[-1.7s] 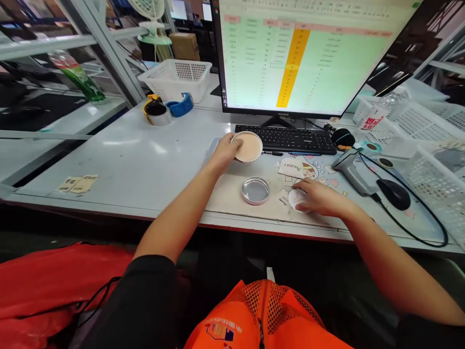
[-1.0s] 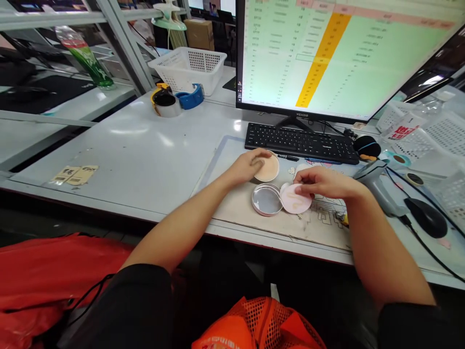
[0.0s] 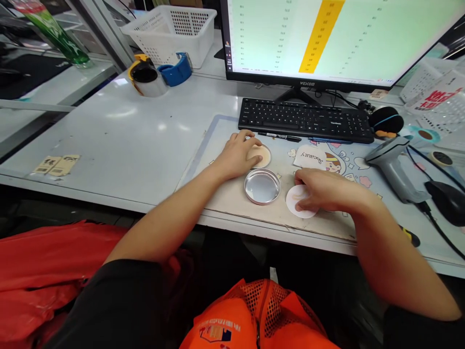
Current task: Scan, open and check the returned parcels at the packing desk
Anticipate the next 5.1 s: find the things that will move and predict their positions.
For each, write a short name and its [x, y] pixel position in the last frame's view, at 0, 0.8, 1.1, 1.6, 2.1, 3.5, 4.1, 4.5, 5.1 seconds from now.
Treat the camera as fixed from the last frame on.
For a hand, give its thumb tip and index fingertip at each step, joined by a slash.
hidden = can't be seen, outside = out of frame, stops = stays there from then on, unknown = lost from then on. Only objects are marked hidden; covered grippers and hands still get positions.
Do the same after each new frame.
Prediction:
silver round compact lid: [262, 186] [262, 186] [262, 186] [262, 186] [262, 186] [262, 186] [262, 186] [266, 199] [263, 195]
pink round paper insert: [301, 201] [303, 166] [303, 171] [301, 168] [269, 196] [327, 145] [317, 155] [271, 206] [265, 197]
left hand: [259, 158]/[261, 147] [255, 191]/[253, 189] [260, 188]/[255, 191] [264, 190]/[263, 187] [249, 268]/[253, 281] [312, 251]/[317, 237] [307, 216]/[306, 213] [271, 230]/[281, 221] [273, 220]/[271, 210]
right hand: [300, 206]/[300, 192] [297, 165]/[303, 158] [296, 171]/[299, 161] [295, 165]/[299, 163] [280, 194]/[273, 198] [328, 148]/[334, 145] [321, 160]/[317, 159] [273, 226]/[262, 206] [315, 152]/[313, 142]

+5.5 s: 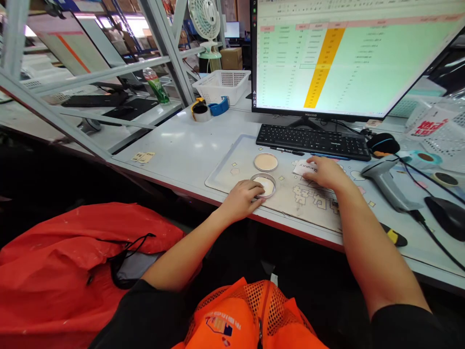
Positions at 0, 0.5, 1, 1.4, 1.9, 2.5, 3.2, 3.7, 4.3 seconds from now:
beige powder puff: [266, 162] [266, 162] [266, 162] [266, 162] [263, 161] [266, 140] [266, 142] [253, 138] [259, 142]
round powder compact base: [266, 164] [266, 164] [266, 164] [266, 164] [263, 163] [267, 142] [269, 143] [265, 146] [269, 148]
white Beauty paper label: [304, 168] [285, 167] [268, 172] [260, 191] [267, 189] [263, 185] stops
left hand: [265, 199]/[265, 193] [266, 178]/[264, 167] [255, 174]/[255, 172] [255, 189]/[256, 183] [263, 192]/[271, 183] [272, 145]/[265, 133] [265, 150]/[265, 148] [248, 137]/[246, 138] [264, 145]/[265, 143]
right hand: [304, 175]/[306, 162] [289, 164]/[282, 160] [278, 176]/[265, 167] [257, 207]/[256, 178] [264, 170]/[266, 151] [264, 147]/[273, 122] [263, 145]/[265, 136] [272, 140]/[268, 140] [273, 139]/[272, 136]

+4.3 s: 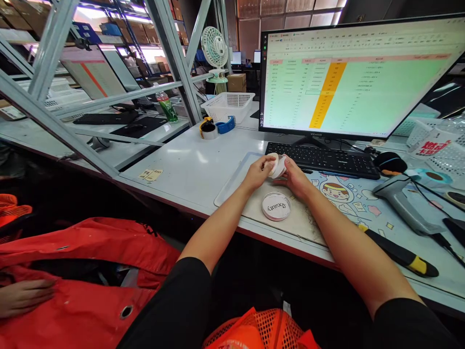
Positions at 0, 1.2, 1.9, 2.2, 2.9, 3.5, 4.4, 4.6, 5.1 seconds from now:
beige powder puff: [270, 161] hidden hidden hidden hidden hidden [264, 171] [266, 169] hidden
round powder compact base: [280, 167] [281, 168] [282, 167] [282, 168] [282, 171] [283, 162] [285, 159] [281, 159] [285, 157]
left hand: [275, 164]/[275, 162] [270, 159]/[267, 156] [267, 154]/[261, 154] [265, 152]/[261, 156] [274, 160]/[268, 157] [282, 170]/[281, 159] [264, 155]/[268, 163] [271, 154]/[274, 164] [271, 158]/[268, 167]
right hand: [283, 158]/[281, 154] [283, 160]/[283, 154] [280, 163]/[282, 153] [279, 164]/[281, 154] [280, 165]/[281, 156] [278, 162]/[276, 164] [282, 163]/[277, 163] [278, 167]/[273, 167] [276, 169]/[279, 161]

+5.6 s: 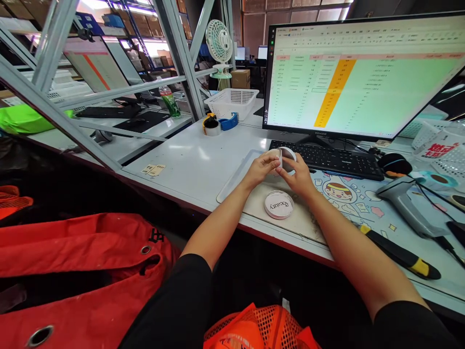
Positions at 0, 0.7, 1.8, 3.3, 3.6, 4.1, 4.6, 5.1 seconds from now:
round powder compact base: [288, 160] [286, 160] [287, 163] [286, 170] [284, 170] [283, 167] [278, 168] [277, 165]
white round inner disc: [275, 156] [277, 157] [282, 163] [285, 171] [284, 170] [282, 168] [278, 168] hidden
left hand: [282, 162]/[280, 162] [283, 162]/[279, 163] [282, 163]/[278, 161] [282, 176]/[283, 172] [279, 172]/[280, 172] [286, 178]/[280, 168] [271, 159]/[266, 172] [271, 156]/[273, 165]
right hand: [277, 169]/[276, 158] [278, 168]/[273, 159] [287, 163]/[297, 145] [288, 159]/[286, 165] [289, 160]/[287, 165] [285, 165]/[285, 163] [279, 176]/[277, 163] [281, 154]/[274, 154]

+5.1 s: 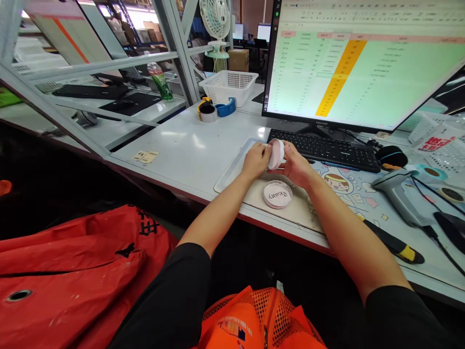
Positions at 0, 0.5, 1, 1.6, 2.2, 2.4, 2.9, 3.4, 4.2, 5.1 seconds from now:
beige powder puff: hidden hidden [267, 152] [286, 152] [293, 150] [296, 150] [298, 150] [297, 146] [289, 151] [285, 157]
silver round compact lid: [278, 195] [276, 198] [276, 199] [298, 168] [299, 173] [299, 176] [299, 175] [299, 178] hidden hidden
round powder compact base: [276, 154] [276, 190] [274, 192] [303, 166] [305, 171] [306, 174] [308, 174] [308, 176] [303, 173] [296, 169]
grey barcode scanner: [401, 192] [401, 192] [401, 192] [401, 192] [401, 192] [401, 192] [401, 192] [401, 192] [401, 192] [390, 184]
left hand: [270, 145]/[272, 155] [266, 159]/[266, 161] [267, 147]/[272, 149] [302, 186]/[299, 158] [300, 191]/[307, 155] [300, 194]/[311, 157] [302, 196]/[311, 156] [304, 198]/[312, 157] [301, 193]/[301, 159] [294, 175]/[290, 168]
right hand: [282, 143]/[274, 143] [277, 202]/[268, 181] [275, 206]/[264, 185] [305, 166]/[303, 154] [313, 165]/[307, 155] [314, 161]/[301, 162] [316, 161]/[302, 159] [316, 162]/[299, 162] [315, 160]/[299, 169] [382, 195]/[391, 191]

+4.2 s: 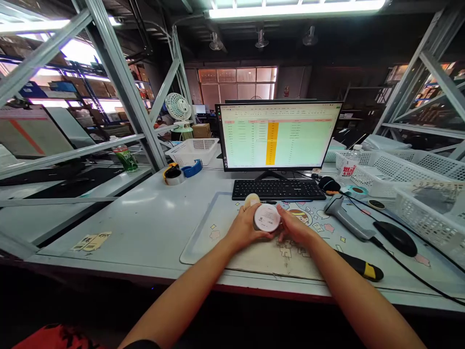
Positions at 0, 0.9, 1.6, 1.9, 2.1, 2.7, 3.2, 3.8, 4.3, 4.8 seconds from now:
beige powder puff: [251, 201] [250, 206] [251, 207] [250, 206] [250, 206] [239, 189] [272, 192] [268, 193] [262, 198] [263, 200]
round powder compact base: [267, 218] [262, 216] [262, 216] [262, 216] [262, 215] [261, 227] stops
grey barcode scanner: [344, 215] [337, 208] [294, 228] [316, 211] [335, 209] [345, 219] stops
left hand: [271, 239]/[263, 205] [262, 221]/[257, 215] [261, 221]/[257, 215] [261, 221]/[257, 214] [261, 221]/[257, 215] [240, 191]/[241, 195] [265, 198]/[257, 191] [262, 198]/[260, 201] [262, 199]/[256, 187] [265, 201]/[254, 186]
right hand: [273, 205]/[265, 215] [337, 219]/[342, 213] [300, 243]/[294, 228] [319, 223]/[322, 212] [335, 219]/[344, 212] [261, 211]/[266, 209] [275, 195]/[274, 199] [272, 198]/[275, 204] [271, 201]/[268, 195] [268, 199]/[271, 198]

